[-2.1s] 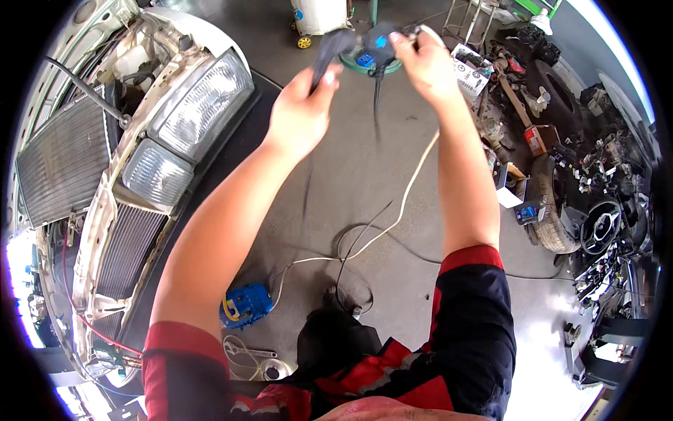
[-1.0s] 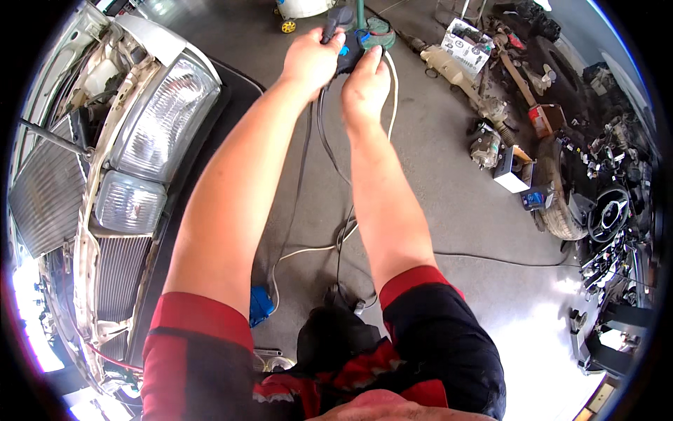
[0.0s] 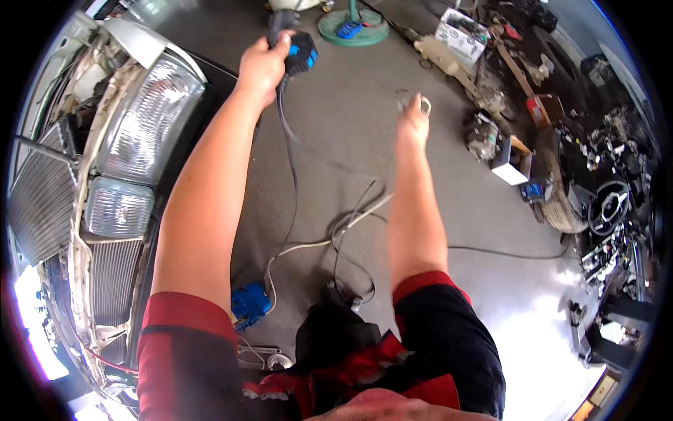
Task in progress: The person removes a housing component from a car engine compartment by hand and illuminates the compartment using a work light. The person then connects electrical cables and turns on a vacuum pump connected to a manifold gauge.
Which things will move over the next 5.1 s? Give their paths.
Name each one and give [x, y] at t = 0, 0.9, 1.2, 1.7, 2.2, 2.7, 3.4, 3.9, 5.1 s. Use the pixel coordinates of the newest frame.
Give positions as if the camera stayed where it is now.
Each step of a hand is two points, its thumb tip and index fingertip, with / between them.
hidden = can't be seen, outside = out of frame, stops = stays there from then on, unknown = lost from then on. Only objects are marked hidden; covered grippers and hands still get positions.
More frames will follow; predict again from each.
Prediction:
black power plug with cord: [282, 21] [266, 23] [298, 47] [311, 82] [311, 81] [309, 85] [354, 102] [328, 91] hidden
black and blue extension socket: [301, 53] [317, 60] [317, 62] [322, 60] [323, 57] [321, 66] [367, 93] [332, 76] [332, 76]
white power cord with plug: [412, 103] [361, 154] [346, 169] stops
blue and yellow vacuum pump: [249, 304] [249, 304] [249, 304] [249, 304] [249, 304] [249, 304] [249, 304] [249, 304] [220, 331]
left hand: [281, 33]/[289, 37] [286, 37]/[281, 45] [291, 52]/[286, 59] [303, 96]/[299, 75] [302, 93]/[296, 77] [298, 91]/[301, 79] [286, 214]/[282, 193] [225, 387]/[224, 384] [188, 384]/[191, 380]
right hand: [410, 99]/[397, 113] [340, 33]/[316, 38] [325, 41]/[312, 47] [321, 45]/[331, 36] [317, 53]/[333, 37] [308, 106]/[336, 43] [349, 112]/[357, 83] [363, 148]/[370, 136] [223, 330]/[225, 320]

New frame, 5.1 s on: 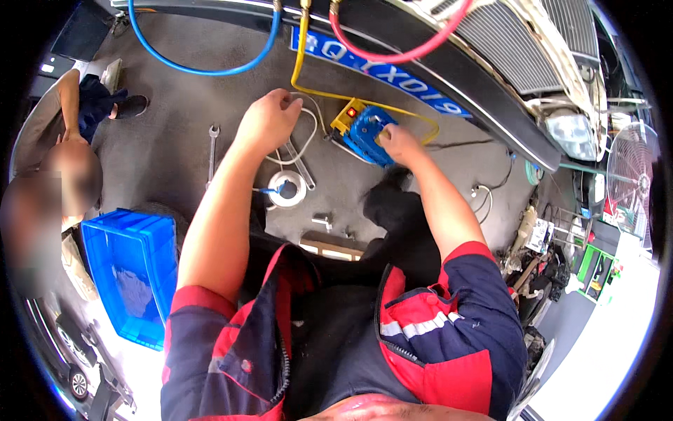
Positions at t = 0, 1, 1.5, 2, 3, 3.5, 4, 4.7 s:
blue and yellow vacuum pump: [364, 132] [352, 114] [368, 134] [373, 138] [372, 137] [369, 137] [371, 137] [375, 139]
yellow hose: [352, 99] [352, 99] [352, 99] [364, 105] [357, 102] [335, 106] stops
left hand: [298, 104]/[289, 105] outside [307, 110]/[296, 98] [323, 137]/[312, 128] [327, 142]/[315, 131] [327, 145]/[317, 132] [327, 143]/[317, 130] [330, 118]/[317, 114]
right hand: [380, 140]/[386, 138] [341, 13]/[340, 5] [397, 155]/[398, 155] [393, 164]/[396, 161] [393, 162]/[394, 156] [393, 159]/[394, 155] [393, 157]/[390, 149] [394, 163]/[396, 161]

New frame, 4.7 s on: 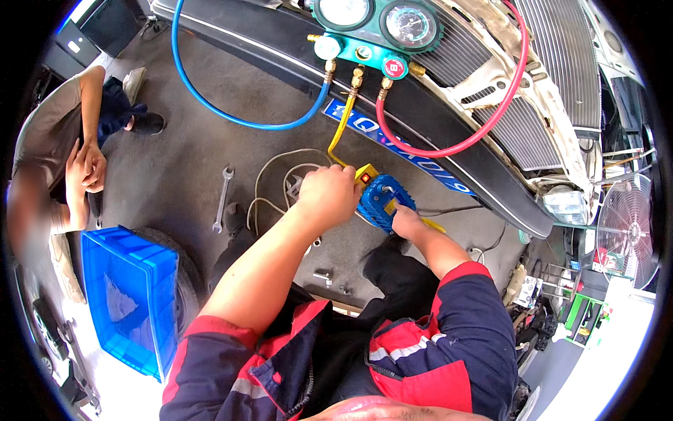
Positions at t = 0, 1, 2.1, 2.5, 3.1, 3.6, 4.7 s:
left hand: [355, 188]/[342, 181] [314, 26]/[302, 49] [362, 227]/[348, 213] [360, 225]/[346, 211] [361, 228]/[346, 215] [358, 226]/[343, 214] [353, 227]/[341, 212]
right hand: [398, 224]/[400, 222] [397, 220]/[397, 212] [400, 214]/[406, 220] [400, 215]/[406, 221] [398, 217]/[401, 227] [401, 216]/[401, 227] [438, 285]/[456, 287]

